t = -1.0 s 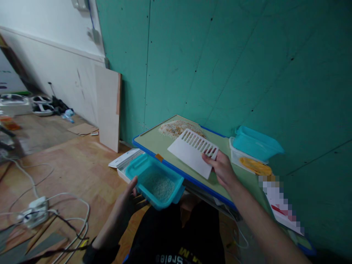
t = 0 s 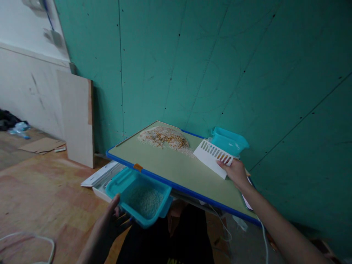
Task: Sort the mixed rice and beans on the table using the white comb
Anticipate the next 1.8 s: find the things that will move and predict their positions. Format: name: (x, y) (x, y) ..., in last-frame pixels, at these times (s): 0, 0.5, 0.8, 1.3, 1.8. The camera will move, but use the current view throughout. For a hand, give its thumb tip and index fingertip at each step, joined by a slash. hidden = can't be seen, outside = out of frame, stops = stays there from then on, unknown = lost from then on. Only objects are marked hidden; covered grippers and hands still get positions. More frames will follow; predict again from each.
white slotted comb: (213, 158) (199, 151) (194, 150) (183, 150) hidden
right hand: (218, 161)/(218, 161) (205, 154)/(206, 155) (201, 153)/(202, 154) (190, 154)/(191, 155) unknown

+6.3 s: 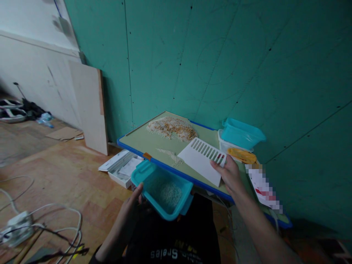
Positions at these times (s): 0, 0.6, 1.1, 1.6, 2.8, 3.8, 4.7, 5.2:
white slotted comb: (202, 160) (202, 158) (184, 159) (193, 153) (175, 153) (169, 151) (233, 150) (225, 150)
teal plastic container with rice: hidden (159, 187) (154, 185) (152, 184) (148, 182) (145, 181) (155, 186) (154, 185)
right hand: (210, 160)/(216, 156) (209, 158)/(215, 153) (192, 158)/(197, 151) (200, 153)/(206, 150) (184, 153)/(188, 146) (177, 151)/(183, 145) (235, 153)/(237, 152) (229, 153)/(230, 152)

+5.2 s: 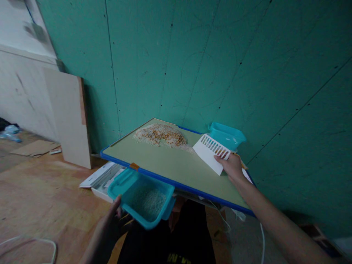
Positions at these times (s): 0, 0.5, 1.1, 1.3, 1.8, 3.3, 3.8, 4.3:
white slotted comb: (211, 153) (202, 149) (189, 147) (184, 148) (167, 149) (184, 160) (203, 160) (211, 171)
teal plastic container with rice: (142, 197) (142, 197) (143, 197) (144, 197) (145, 198) (154, 203) (161, 206) (162, 206)
left hand: (125, 194)/(115, 215) (126, 194)/(116, 217) (123, 195)/(117, 218) (124, 195)/(117, 218) (123, 196)/(118, 218) (134, 197)/(128, 220) (142, 198)/(135, 223) (143, 199)/(136, 222)
right hand: (215, 156)/(216, 155) (207, 152)/(209, 151) (195, 150)/(196, 149) (191, 151)/(191, 150) (173, 152)/(175, 152) (192, 165)/(191, 166) (209, 164)/(212, 160) (217, 170)/(224, 162)

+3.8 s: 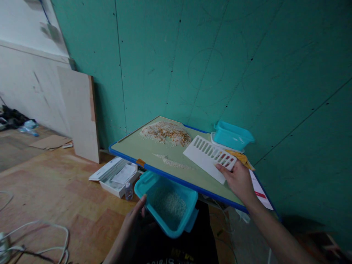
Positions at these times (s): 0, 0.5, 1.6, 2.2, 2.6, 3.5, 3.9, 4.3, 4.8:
white slotted comb: (210, 158) (216, 170) hidden (190, 167) (197, 159) (188, 154) (181, 156) (177, 162) (173, 148)
teal plastic container with rice: (166, 202) (167, 202) hidden hidden (157, 196) (151, 193) (150, 193) (150, 192) (146, 191)
right hand: (216, 163)/(218, 159) (223, 170)/(231, 162) unknown

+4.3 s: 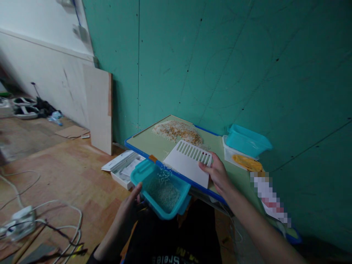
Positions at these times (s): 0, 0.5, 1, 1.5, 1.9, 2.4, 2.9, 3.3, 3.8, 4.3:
white slotted comb: (189, 162) (185, 147) (179, 157) (181, 158) (233, 151) (226, 149) (223, 148) (226, 151) (226, 150) (222, 151)
right hand: (197, 163)/(203, 154) (192, 148)/(199, 141) (187, 157)/(193, 148) (189, 157)/(196, 148) (237, 154)/(239, 151) (232, 151)/(234, 150) (229, 150)/(231, 149) (230, 154)/(232, 152) (230, 153)/(231, 152) (226, 154)/(228, 151)

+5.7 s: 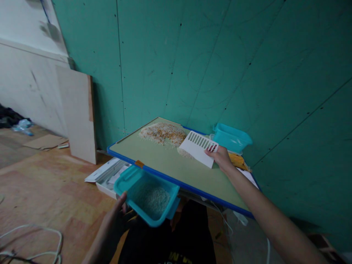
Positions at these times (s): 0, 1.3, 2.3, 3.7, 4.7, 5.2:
white slotted comb: (199, 149) (171, 147) (204, 146) (209, 166) (213, 167) (196, 170)
teal plastic container with rice: (147, 194) (148, 195) (147, 195) hidden hidden (161, 202)
right hand: (204, 151)/(205, 149) (179, 150)/(179, 148) (208, 149)/(209, 149) (217, 170)/(217, 172) (221, 171)/(221, 165) (204, 170)/(205, 167)

